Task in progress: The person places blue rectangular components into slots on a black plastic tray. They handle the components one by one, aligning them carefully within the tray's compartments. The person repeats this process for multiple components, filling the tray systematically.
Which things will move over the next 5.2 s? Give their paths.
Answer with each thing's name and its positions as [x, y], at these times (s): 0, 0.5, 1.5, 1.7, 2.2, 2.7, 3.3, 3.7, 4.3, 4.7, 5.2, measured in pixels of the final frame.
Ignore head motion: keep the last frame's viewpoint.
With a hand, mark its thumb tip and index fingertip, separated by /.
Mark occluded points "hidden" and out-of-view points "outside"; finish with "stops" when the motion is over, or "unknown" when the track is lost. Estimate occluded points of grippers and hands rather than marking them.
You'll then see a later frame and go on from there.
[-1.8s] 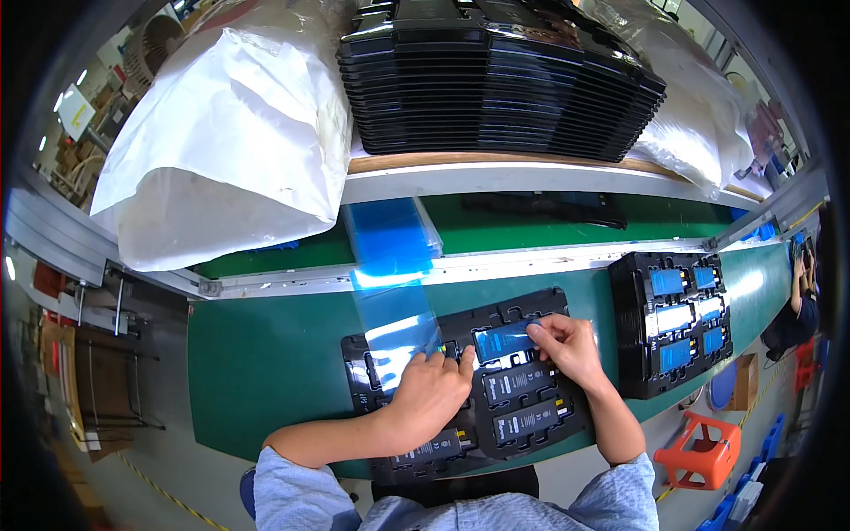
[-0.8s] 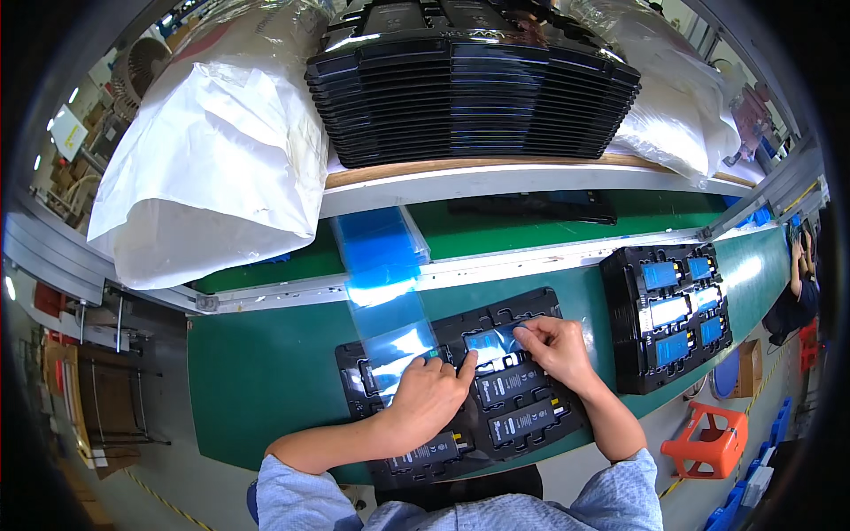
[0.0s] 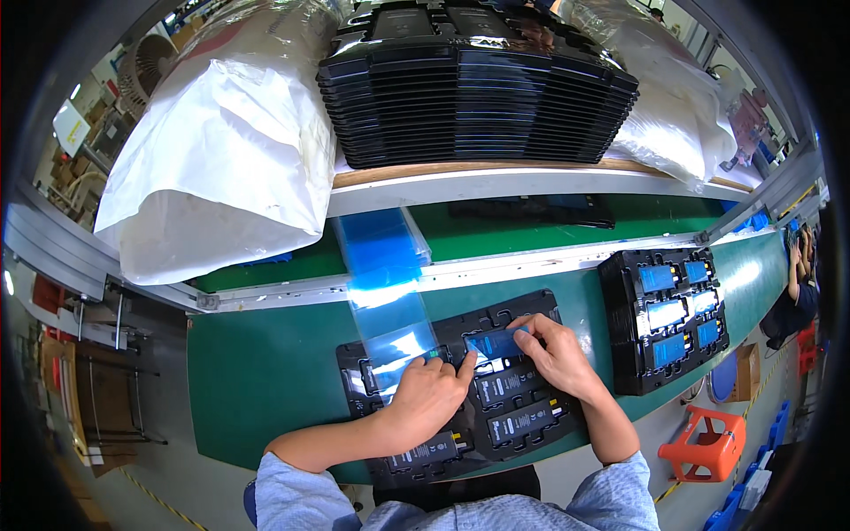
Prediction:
clear backing sheet for blue films: [397, 344] [398, 345] [394, 344] [396, 344] [395, 341] [440, 326] [499, 331] [493, 325] [359, 398] [380, 386] [383, 383]
blue rectangular film: [495, 344] [510, 335] [495, 344] [494, 344] [492, 344] [498, 340] stops
left hand: [444, 390]/[468, 355] [457, 391]/[464, 356] [457, 394]/[460, 356] [455, 393]/[464, 357] [454, 391]/[467, 356] [477, 395]/[499, 351] [479, 368]/[474, 326] [487, 369]/[473, 336] [423, 422]/[429, 396] [444, 426]/[468, 397] [447, 424]/[466, 397]
right hand: [519, 336]/[526, 339] [537, 323]/[533, 327] [519, 333]/[520, 334] [517, 333]/[520, 334] [514, 338]/[520, 335] [530, 351]/[527, 328] [517, 383]/[518, 367] [524, 365]/[519, 362] [537, 372]/[539, 382] stops

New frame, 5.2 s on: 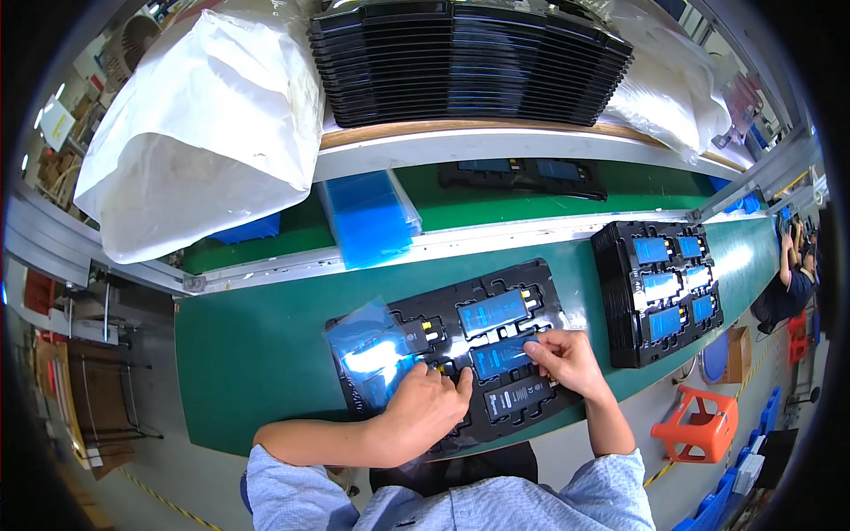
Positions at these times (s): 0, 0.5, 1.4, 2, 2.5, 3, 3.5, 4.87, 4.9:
clear backing sheet for blue films: [376, 358] [381, 356] [502, 464] [497, 403] [434, 477] [433, 477] [436, 477] [480, 492] [484, 497]
blue rectangular film: hidden hidden [526, 446] [529, 429] [520, 394] [516, 394] [516, 397] [524, 392] [524, 392]
left hand: [442, 400]/[461, 371] [451, 401]/[476, 367] [504, 455]/[525, 394] [509, 439]/[471, 438] [438, 437]/[473, 402] [441, 434]/[472, 403] [460, 437]/[479, 406] [482, 482]/[516, 459] [482, 490]/[515, 468]
right hand: [527, 346]/[533, 358] [524, 349]/[530, 354] [526, 451]/[534, 441] [557, 424]/[557, 412] [547, 383]/[546, 387] [541, 381]/[542, 387] [539, 383]/[540, 384] [500, 473]/[510, 437] [496, 476]/[507, 439]

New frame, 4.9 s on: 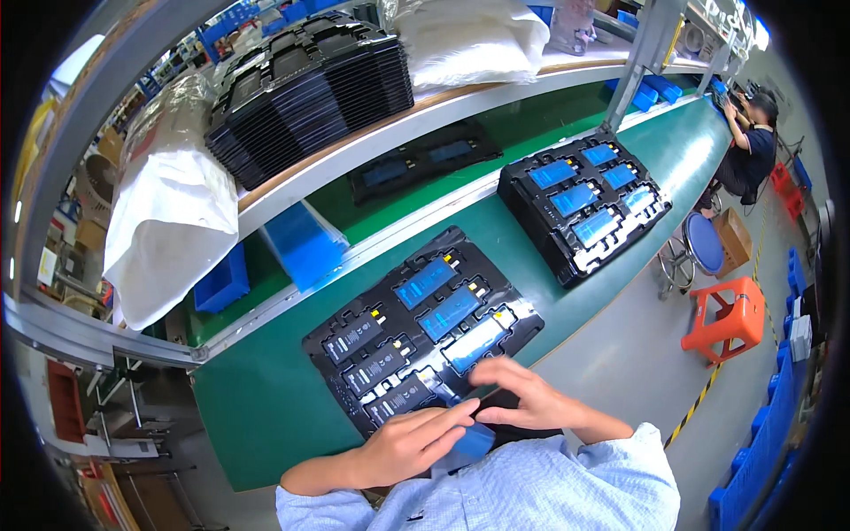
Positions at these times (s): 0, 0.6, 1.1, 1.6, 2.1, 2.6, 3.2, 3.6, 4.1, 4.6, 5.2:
clear backing sheet for blue films: [461, 438] [440, 458] [413, 424] [363, 433] [352, 435] [353, 435] [358, 433] [334, 412] [343, 385] [342, 390] [337, 464]
blue rectangular film: hidden [454, 430] [406, 392] [356, 342] [363, 342] [363, 341] [352, 342] stops
blue rectangular film: hidden hidden hidden hidden hidden hidden hidden [329, 381] [333, 356] [340, 345] [398, 363]
left hand: [461, 434]/[475, 400] [432, 434]/[430, 410] [389, 410]/[365, 426] [349, 400]/[335, 369] [348, 398]/[338, 369] [347, 396]/[339, 367] [348, 395]/[343, 361] [322, 380]/[312, 354] [314, 365]/[311, 347] [312, 366]/[303, 379] [357, 425]/[355, 400]
right hand: [483, 423]/[477, 385] [481, 440]/[474, 422] [442, 381]/[440, 378] [373, 328]/[383, 332] [379, 325]/[391, 331] [378, 326]/[389, 330] [376, 315]/[385, 306] [359, 394]/[354, 378] [359, 366]/[356, 354] [362, 340]/[355, 338] [409, 345]/[416, 345]

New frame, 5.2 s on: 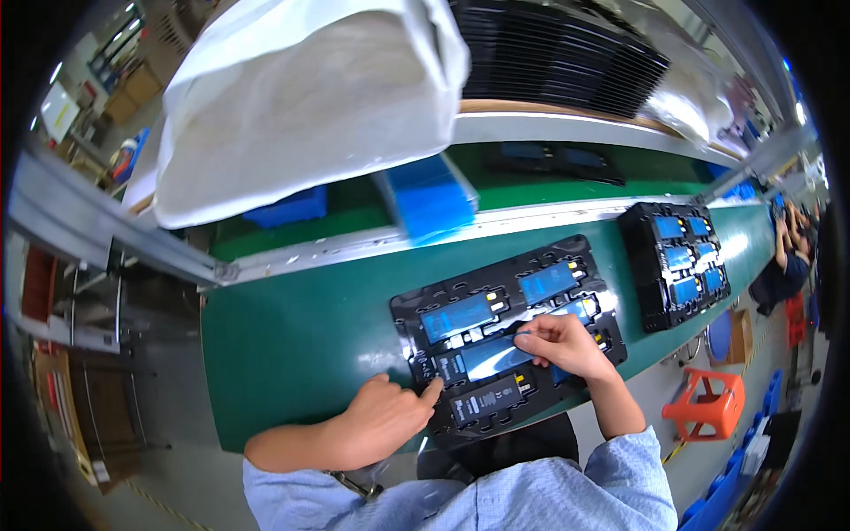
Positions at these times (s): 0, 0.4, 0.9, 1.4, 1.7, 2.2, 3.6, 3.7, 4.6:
clear backing sheet for blue films: [392, 454] [427, 470] [431, 470] [426, 470] [424, 467] [482, 427] hidden hidden [466, 429]
blue rectangular film: [494, 356] [478, 360] stops
blue rectangular film: hidden hidden hidden hidden hidden [480, 391] hidden hidden [463, 399]
left hand: [429, 414]/[431, 384] [398, 418]/[428, 373] [428, 409]/[431, 380] [416, 410]/[442, 371] [424, 409]/[441, 374] [460, 403]/[475, 369] [475, 486]/[489, 468] [474, 486]/[490, 471] [473, 415]/[463, 406]
right hand: [518, 341]/[515, 341] [500, 346]/[502, 348] [496, 349]/[500, 349] [495, 350]/[498, 349] [499, 345]/[508, 334] [499, 399]/[491, 407] [459, 452]/[446, 458] [457, 458]/[447, 463] [486, 409]/[477, 406]

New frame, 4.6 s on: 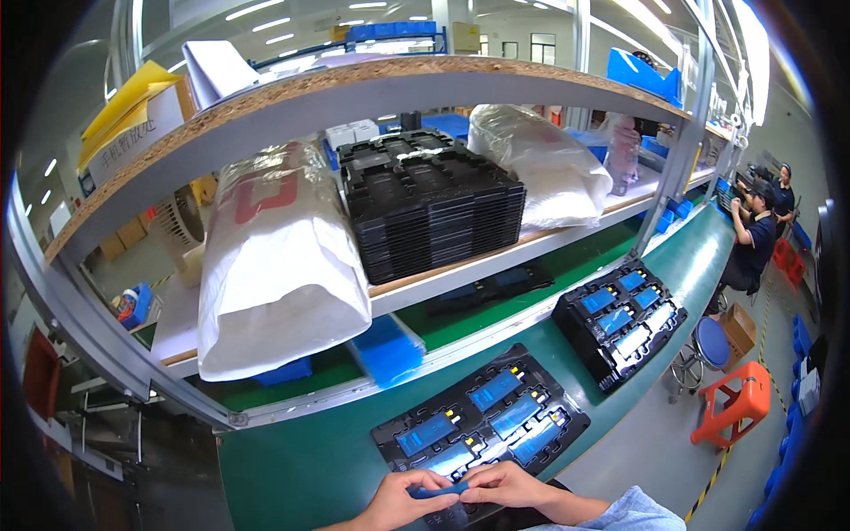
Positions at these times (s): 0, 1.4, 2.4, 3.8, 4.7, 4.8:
clear backing sheet for blue films: [448, 512] [445, 509] outside [373, 506] [386, 518] [380, 511]
blue rectangular film: [441, 491] [492, 441] [484, 449] [483, 455] stops
left hand: [450, 500]/[440, 496] [418, 474]/[425, 463] [433, 520]/[431, 500] [435, 523]/[433, 497] outside/[428, 504] outside/[429, 504]
right hand: [463, 496]/[457, 496] [522, 429]/[521, 430] [515, 438]/[516, 441] [509, 444]/[510, 445] stops

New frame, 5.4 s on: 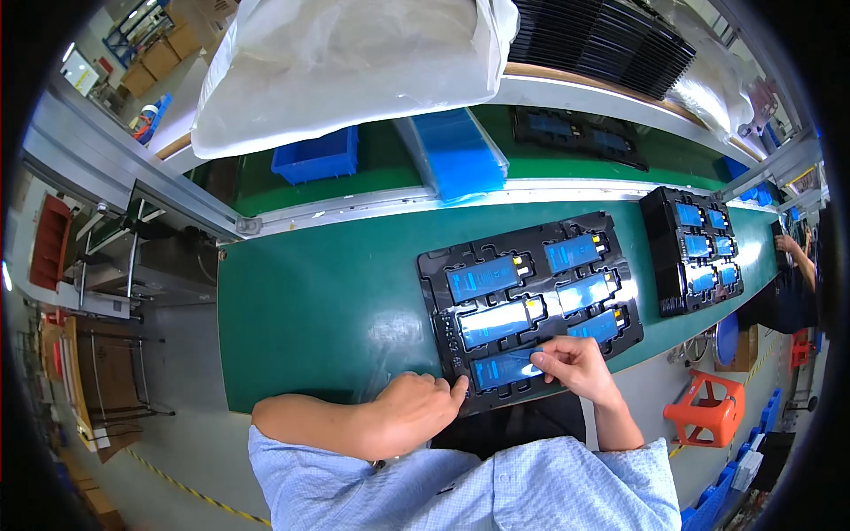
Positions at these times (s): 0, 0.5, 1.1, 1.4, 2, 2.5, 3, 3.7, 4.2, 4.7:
black plastic battery tray: [545, 305] [545, 305] [545, 305] [545, 305] [545, 305] [545, 305] [545, 305] [547, 306] [552, 299] [636, 283]
clear backing sheet for blue films: [389, 374] [389, 377] [388, 374] [389, 372] [399, 413] [381, 419] hidden hidden hidden hidden
left hand: [450, 414]/[458, 378] [452, 414]/[460, 379] [433, 408]/[468, 374] [445, 405]/[471, 374] [511, 447]/[526, 418] [370, 419]/[369, 422] [343, 374]/[347, 379] [445, 358]/[412, 332] [435, 345]/[404, 318] [515, 323]/[490, 261]
right hand: [534, 358]/[536, 361] [531, 359]/[532, 361] [529, 361]/[531, 360] [536, 357]/[553, 357] [515, 449]/[513, 442] [518, 420]/[520, 415] [627, 342]/[627, 345] [631, 307]/[628, 321] [643, 306]/[633, 309] [694, 309]/[683, 315]

